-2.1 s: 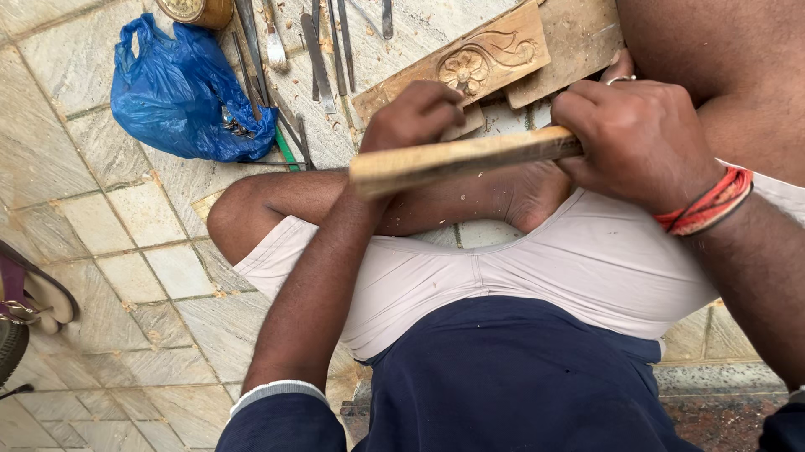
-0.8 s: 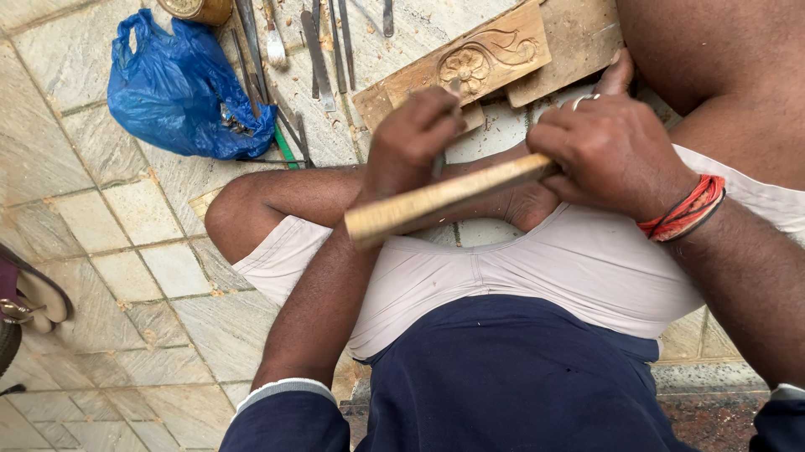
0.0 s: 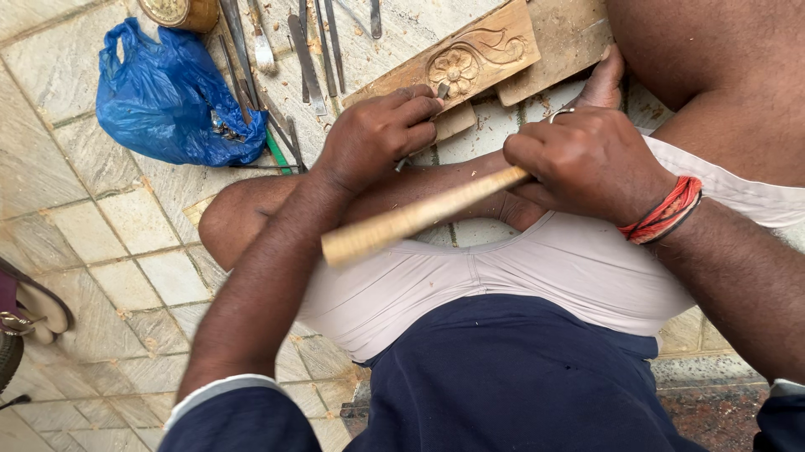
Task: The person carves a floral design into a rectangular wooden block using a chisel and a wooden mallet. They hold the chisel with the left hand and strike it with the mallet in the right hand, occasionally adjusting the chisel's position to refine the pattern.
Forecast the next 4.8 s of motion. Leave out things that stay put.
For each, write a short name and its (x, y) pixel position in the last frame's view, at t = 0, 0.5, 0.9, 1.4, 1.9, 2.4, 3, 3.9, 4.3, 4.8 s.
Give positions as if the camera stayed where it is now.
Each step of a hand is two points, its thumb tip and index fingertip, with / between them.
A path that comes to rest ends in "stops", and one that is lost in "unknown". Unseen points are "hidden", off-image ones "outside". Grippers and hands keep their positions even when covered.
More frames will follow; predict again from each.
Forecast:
flat wooden mallet: (430, 210) (421, 188) (397, 215) (417, 246) (426, 174) (408, 198) (424, 181) (412, 252) (407, 237) (409, 241)
left hand: (422, 119)/(422, 129) (410, 130)/(414, 128) (407, 129)/(419, 125) (410, 132)/(421, 127) (414, 135)/(423, 122) (405, 130)/(423, 124) stops
right hand: (498, 179)/(531, 158) (495, 182)/(530, 156) (489, 211)/(504, 168) (504, 214)/(519, 180) (502, 190)/(546, 172) (498, 187)/(527, 166) (514, 177)/(547, 173) (494, 213)/(534, 196) (493, 214)/(537, 196) (504, 216)/(540, 192)

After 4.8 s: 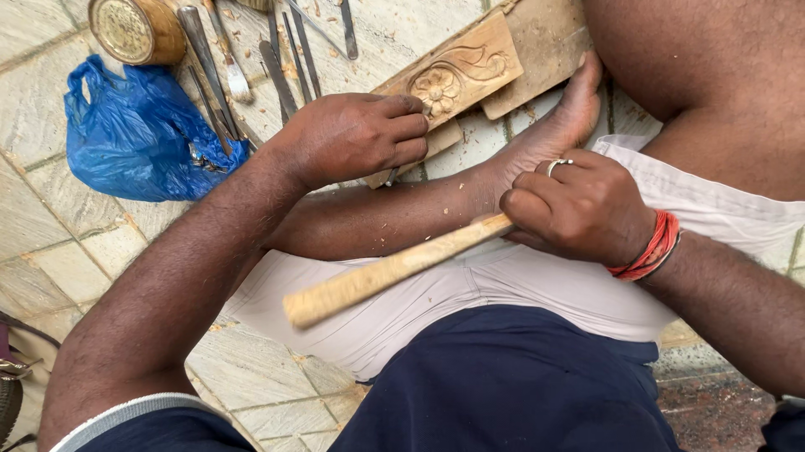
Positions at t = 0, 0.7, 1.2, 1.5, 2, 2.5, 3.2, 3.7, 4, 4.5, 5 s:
flat wooden mallet: (402, 266) (401, 241) (410, 196) (402, 280) (404, 313) (402, 299) (407, 203) (411, 271) (413, 266) (421, 122) (652, 56)
thin dark metal chisel: (407, 148) (406, 150) (410, 144) (410, 148) (409, 148) (407, 149) (405, 134) (403, 123) (411, 136) (376, 109) (381, 108)
left hand: (394, 146)/(413, 140) (392, 141)/(412, 138) (398, 147)/(412, 139) (394, 148)/(416, 141) (393, 145)/(414, 139) (392, 148)/(411, 141) (395, 136)/(420, 133) (421, 117)/(429, 123) (424, 131)/(432, 128) (409, 109)/(402, 109) (455, 130)/(454, 123)
right hand: (499, 235)/(535, 210) (488, 220)/(532, 201) (492, 203)/(537, 189) (484, 229)/(535, 220) (479, 244)/(533, 226) (486, 232)/(531, 217) (501, 198)/(541, 186) (509, 236)/(520, 210) (507, 235)/(515, 209) (498, 183)/(531, 144) (603, 90)/(619, 45)

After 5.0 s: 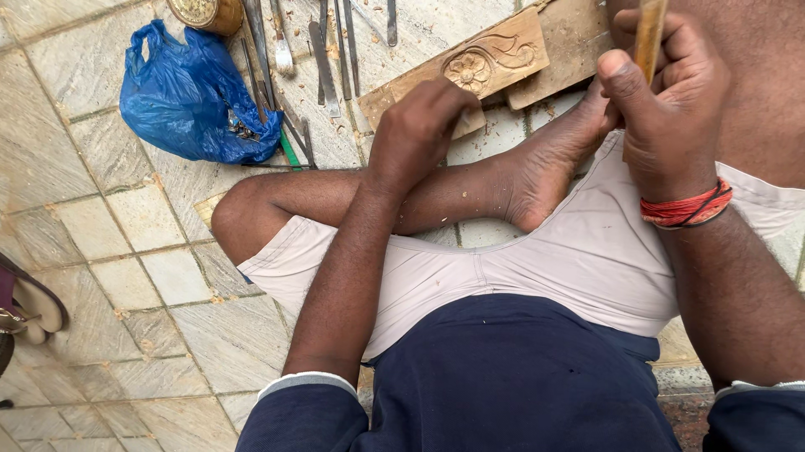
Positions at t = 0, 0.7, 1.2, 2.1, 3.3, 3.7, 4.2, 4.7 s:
flat wooden mallet: (650, 31) (628, 34) (627, 33) (610, 35) (465, 37) (497, 34) (521, 37) (606, 28)
thin dark metal chisel: (405, 86) (414, 81) (457, 131) (421, 108) (461, 62) (459, 53) (436, 30) (411, 55)
left hand: (471, 109)/(471, 102) (443, 86)/(438, 77) (481, 124)/(488, 120) (445, 103)/(437, 101) (451, 75)/(457, 53) (456, 67)/(455, 59) (452, 51)/(445, 37) (440, 66)/(436, 55)
right hand: (608, 56)/(623, 25) (590, 67)/(612, 27) (586, 64)/(610, 25) (576, 70)/(601, 33) (522, 117)/(526, 58) (527, 100)/(540, 32) (543, 96)/(565, 29) (598, 64)/(612, 9)

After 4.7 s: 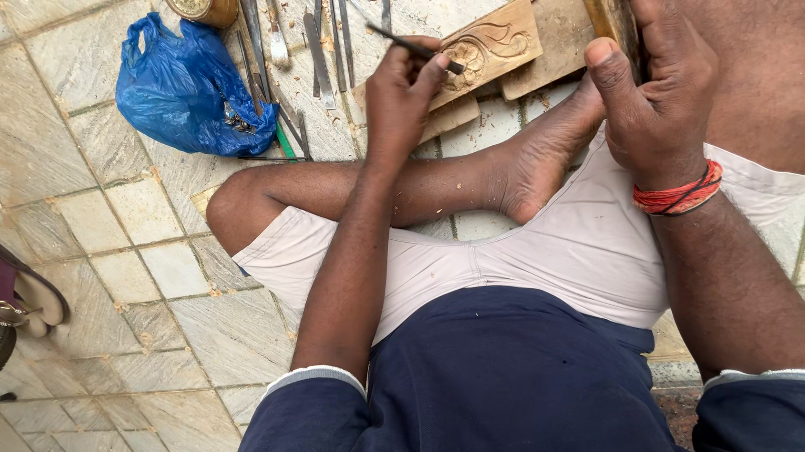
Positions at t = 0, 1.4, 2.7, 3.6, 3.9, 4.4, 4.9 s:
flat wooden mallet: (610, 18) (622, 5) outside outside outside outside outside
thin dark metal chisel: (414, 48) (339, 62) (332, 68) (373, 90) (346, 54) hidden hidden
slim flat steel chisel: (386, 14) (386, 14) (386, 14) (386, 14) (386, 14) (386, 14) outside
left hand: (442, 58)/(438, 48) (345, 50)/(365, 53) (336, 64)/(345, 66) (387, 79)/(377, 72) (354, 44)/(327, 27) (378, 3)/outside outside
right hand: (602, 53)/outside (609, 33)/outside (612, 36)/outside (607, 28)/outside (614, 40)/outside (614, 23)/outside (616, 22)/outside

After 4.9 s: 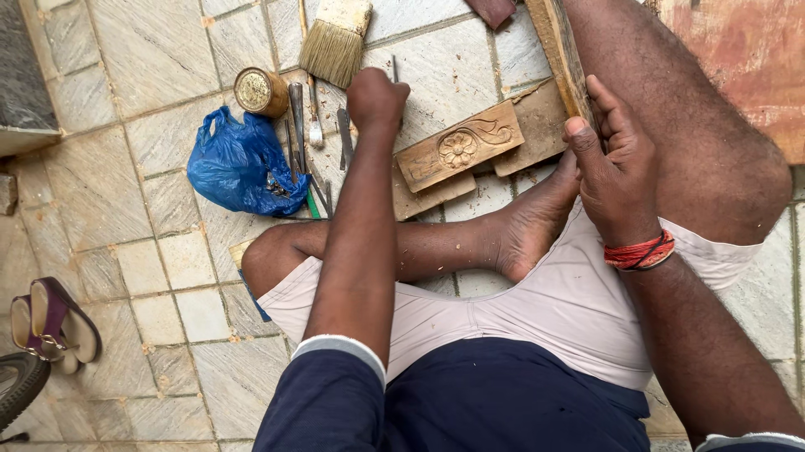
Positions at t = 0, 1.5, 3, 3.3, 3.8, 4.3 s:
flat wooden mallet: (557, 48) (540, 93) (524, 101) (533, 106) (416, 115) (418, 108)
slim flat steel chisel: (396, 83) (468, 152) (449, 146) (445, 144) (446, 151) (447, 158)
left hand: (398, 89)/(391, 93) (469, 148)/(465, 141) (463, 150)/(458, 129) (463, 149)/(461, 135) (463, 157)/(460, 141) (463, 161)/(456, 145)
right hand: (573, 123)/(590, 80) (545, 150)/(577, 85) (533, 148)/(553, 99) (537, 148)/(557, 99) (494, 185)/(487, 139) (499, 178)/(491, 128)

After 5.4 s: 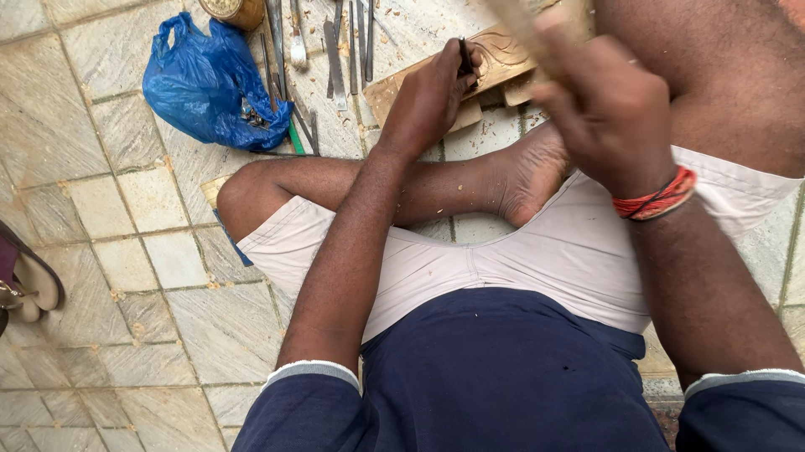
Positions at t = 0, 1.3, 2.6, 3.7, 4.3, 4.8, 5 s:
flat wooden mallet: (522, 25) (429, 40) (420, 50) (483, 19) (432, 6) (449, 12) (470, 21)
left hand: (468, 78)/(468, 55) (472, 89)/(459, 70) (469, 83)/(458, 69) (478, 68)/(470, 60) (472, 68)/(463, 56) (474, 71)/(468, 62) (480, 74)/(477, 63)
right hand: (532, 91)/(554, 33) (508, 116)/(497, 58) (498, 121)/(485, 64) (518, 91)/(545, 20) (532, 101)/(534, 30) (579, 58)/(580, 29) (587, 53)/(594, 52)

